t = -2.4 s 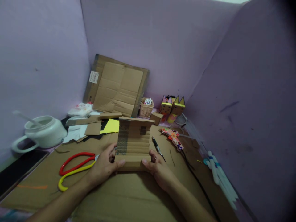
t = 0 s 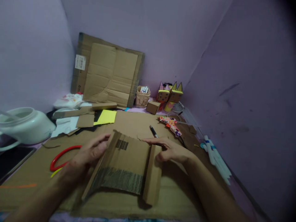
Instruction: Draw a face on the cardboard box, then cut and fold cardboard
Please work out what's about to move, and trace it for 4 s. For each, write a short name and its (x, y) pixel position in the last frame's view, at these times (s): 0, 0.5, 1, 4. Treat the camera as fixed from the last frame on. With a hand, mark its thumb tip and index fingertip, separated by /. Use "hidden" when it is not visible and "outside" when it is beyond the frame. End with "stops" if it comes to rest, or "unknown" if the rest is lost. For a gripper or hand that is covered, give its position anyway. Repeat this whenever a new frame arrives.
creased cardboard strip with tape and barcode: (125, 168) (131, 152) (135, 163) (139, 171)
left hand: (107, 141)/(114, 135) (117, 163)/(111, 152) (119, 213)/(125, 203) (117, 190)/(132, 186)
right hand: (159, 158)/(140, 143) (142, 190)/(142, 165) (145, 202)/(137, 196) (181, 212)/(166, 185)

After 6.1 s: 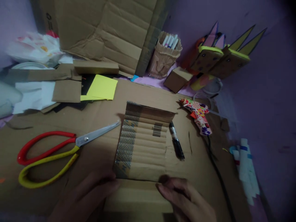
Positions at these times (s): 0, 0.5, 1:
left hand: (104, 187)/(119, 181) (102, 187)/(118, 175) (109, 172)/(118, 176)

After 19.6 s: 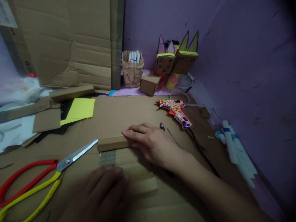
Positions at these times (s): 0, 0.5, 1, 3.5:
creased cardboard strip with tape and barcode: (127, 164) (127, 163) (127, 162) (130, 150)
right hand: (134, 143)/(122, 134) (133, 142)/(122, 134) (133, 143)/(122, 134) (164, 195)/(157, 177)

